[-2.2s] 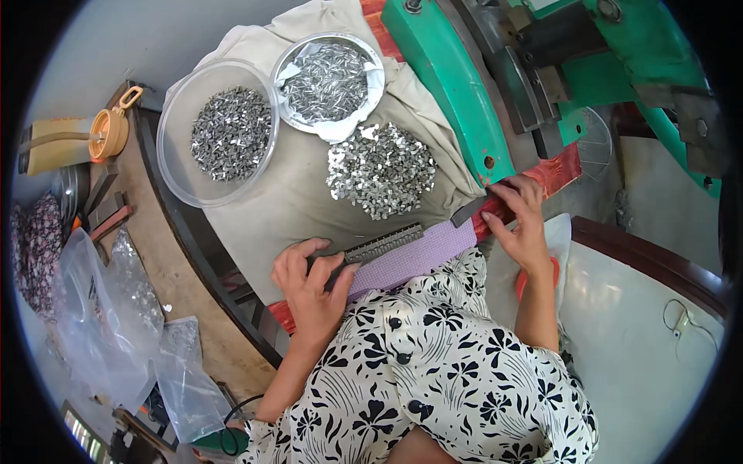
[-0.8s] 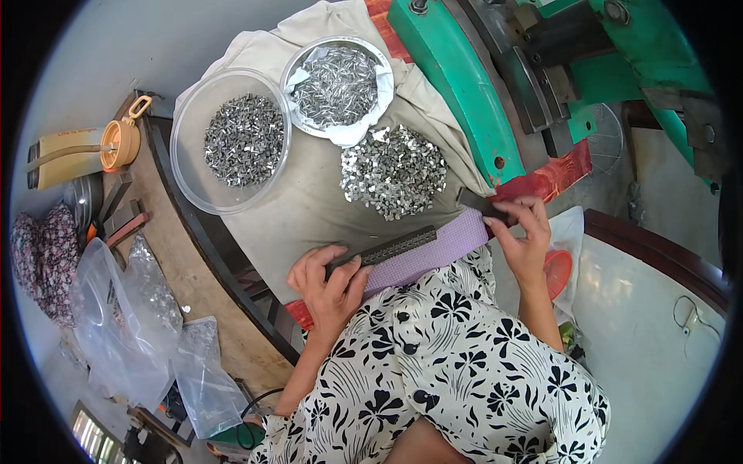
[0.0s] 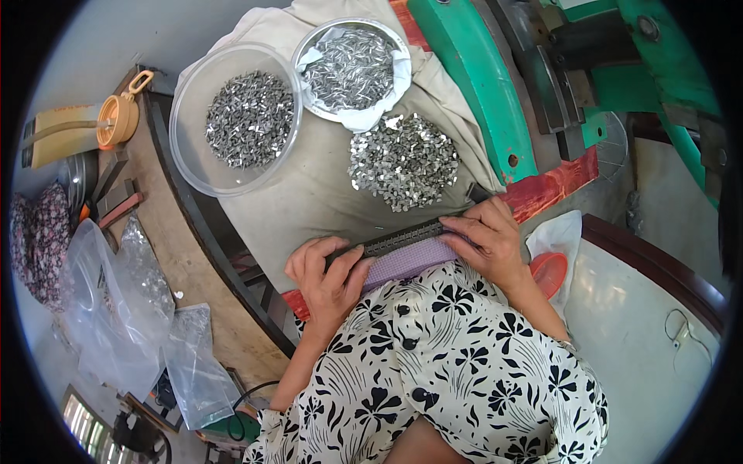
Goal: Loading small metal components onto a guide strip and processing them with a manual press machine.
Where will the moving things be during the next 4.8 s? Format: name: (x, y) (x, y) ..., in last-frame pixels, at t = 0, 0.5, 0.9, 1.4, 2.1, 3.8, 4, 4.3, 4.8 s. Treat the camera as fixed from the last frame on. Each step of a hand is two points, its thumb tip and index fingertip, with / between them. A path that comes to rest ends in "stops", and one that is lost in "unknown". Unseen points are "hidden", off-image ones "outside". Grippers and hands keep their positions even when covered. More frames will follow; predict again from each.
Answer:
right hand: (444, 243)/(445, 222) (443, 248)/(444, 233) (443, 249)/(441, 239) (444, 247)/(442, 237) (439, 246)/(430, 236) (457, 220)/(451, 212) (456, 218)/(451, 209) (464, 219)/(456, 208) (462, 223)/(455, 211)

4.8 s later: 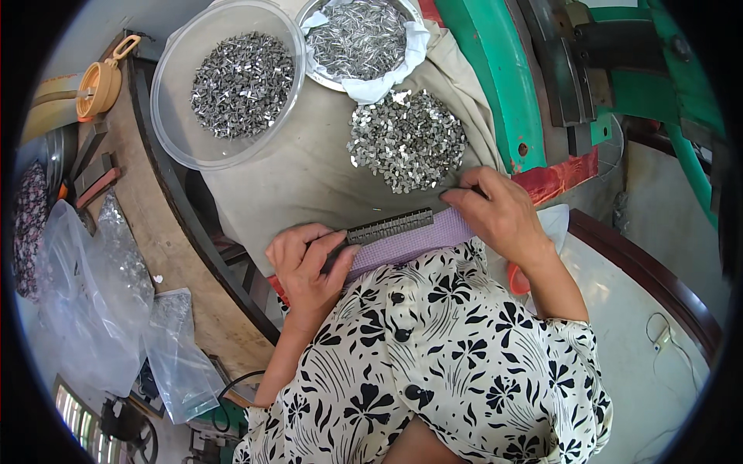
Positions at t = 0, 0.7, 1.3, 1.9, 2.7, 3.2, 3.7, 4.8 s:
short flat dark metal bar: (490, 186) (490, 186) (490, 186) (494, 191) (495, 190) (500, 205) (387, 240) (394, 232)
right hand: (461, 209)/(455, 197) (433, 231)/(427, 220) (479, 219)/(481, 210) (495, 205)/(502, 188) (497, 203)/(505, 185) (502, 215)/(510, 198) (424, 237)/(415, 219) (423, 228)/(428, 206)

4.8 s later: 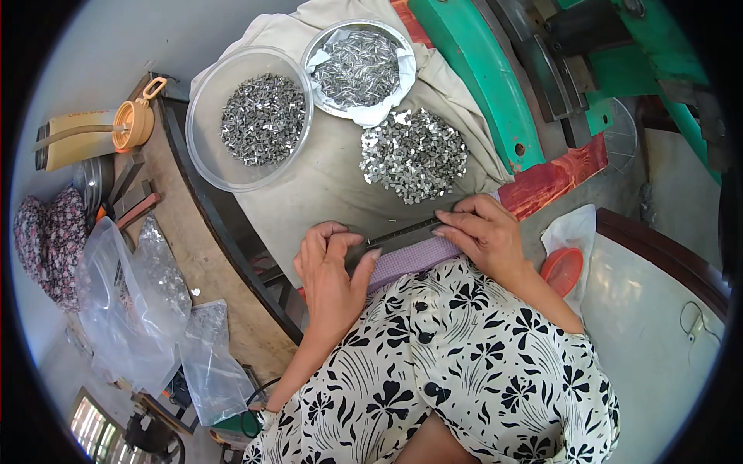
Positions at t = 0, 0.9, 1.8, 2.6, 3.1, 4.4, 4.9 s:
long dark guide strip loaded with metal components: (395, 235) (399, 247) (408, 261) (397, 252) (398, 251) (391, 248) (392, 249)
short flat dark metal bar: (409, 238) (407, 241) (412, 252) (402, 247) (451, 225) (400, 252) (402, 253)
left hand: (372, 257)/(357, 252) (370, 268)/(362, 249) (385, 280)/(373, 266) (386, 271)/(375, 253) (384, 274)/(376, 260) (378, 267)/(368, 266) (381, 267)/(370, 265)
right hand: (440, 236)/(442, 214) (443, 241)/(446, 222) (448, 251)/(448, 231) (435, 257)/(424, 238) (467, 238)/(464, 214) (431, 257)/(422, 241) (436, 258)/(425, 238)

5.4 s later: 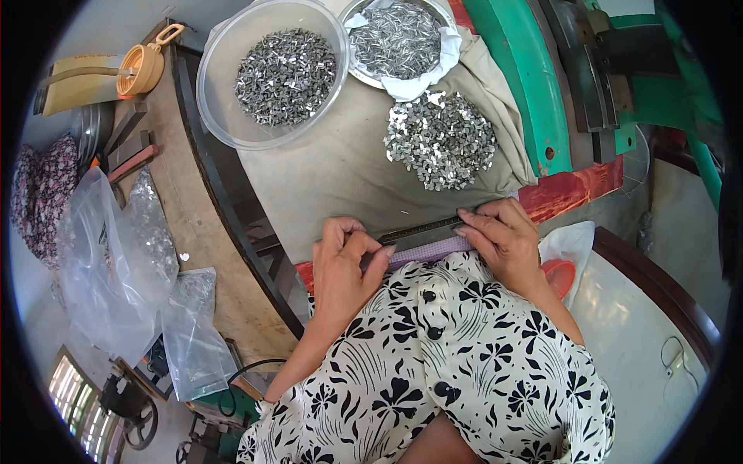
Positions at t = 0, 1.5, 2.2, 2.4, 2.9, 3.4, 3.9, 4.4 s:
long dark guide strip loaded with metal components: (409, 233) (406, 235) (411, 239) (418, 250) (427, 248) stops
left hand: (387, 253)/(374, 248) (387, 260)/(379, 241) (388, 263)/(383, 247) (396, 264)/(393, 246) (400, 263)/(399, 246) stops
right hand: (459, 235)/(463, 214) (455, 245)/(451, 223) (456, 244)/(458, 223) (458, 247)/(461, 240) (470, 232)/(465, 215) (427, 218)/(419, 211) (431, 218)/(433, 210) (427, 215)/(423, 205)

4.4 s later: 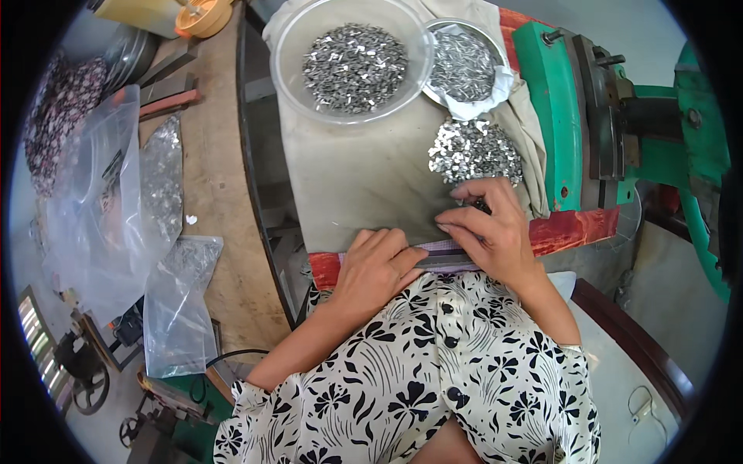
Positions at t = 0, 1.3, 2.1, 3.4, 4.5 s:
long dark guide strip loaded with metal components: (439, 259) (426, 258) (415, 261) (424, 262) (636, 206)
short flat dark metal bar: (443, 258) (430, 258) hidden (428, 259) (638, 209)
left hand: (416, 275)/(418, 255) (418, 272)/(415, 229) (419, 267)/(413, 222) (417, 269)/(415, 234) (610, 167)/(611, 164)
right hand: (450, 229)/(449, 219) (440, 258)/(443, 251) (428, 261)/(427, 254) (447, 275)/(438, 260) (604, 225)/(623, 222)

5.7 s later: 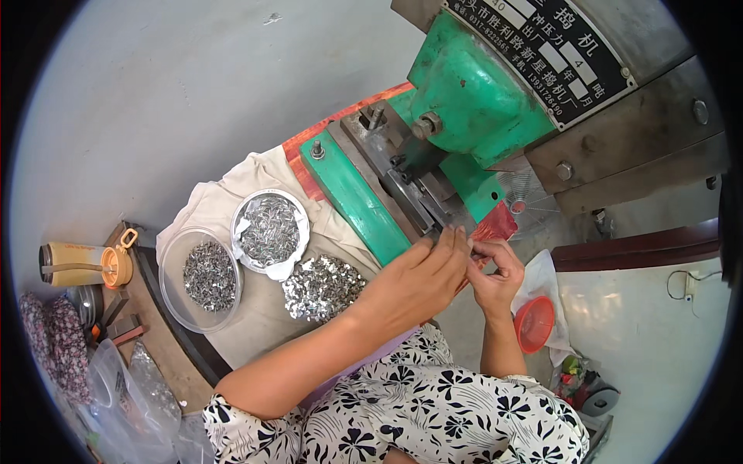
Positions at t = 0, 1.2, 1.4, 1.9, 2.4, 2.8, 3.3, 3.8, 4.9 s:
long dark guide strip loaded with metal components: (439, 220) (419, 195) (414, 194) (418, 200) (418, 200) (418, 200) (401, 186) (398, 172) (402, 175)
short flat dark metal bar: (441, 220) (421, 194) (416, 192) (421, 199) (421, 199) (421, 199) (404, 186) (401, 171) (405, 175)
left hand: (438, 274)/(457, 238) (420, 253)/(434, 215) (421, 253)/(434, 216) (419, 253)/(401, 197) (445, 238)/(382, 159) (429, 235)/(379, 163) (417, 216)/(382, 156) (413, 200)/(376, 142) (423, 205)/(385, 147)
right hand: (463, 257)/(472, 244) (449, 180)/(443, 168) (446, 173)/(439, 168) (462, 175)/(459, 163) (651, 177)/(659, 168) (690, 150)/(687, 142) (705, 136)/(699, 125) (707, 138)/(707, 125) (709, 151)/(708, 141)

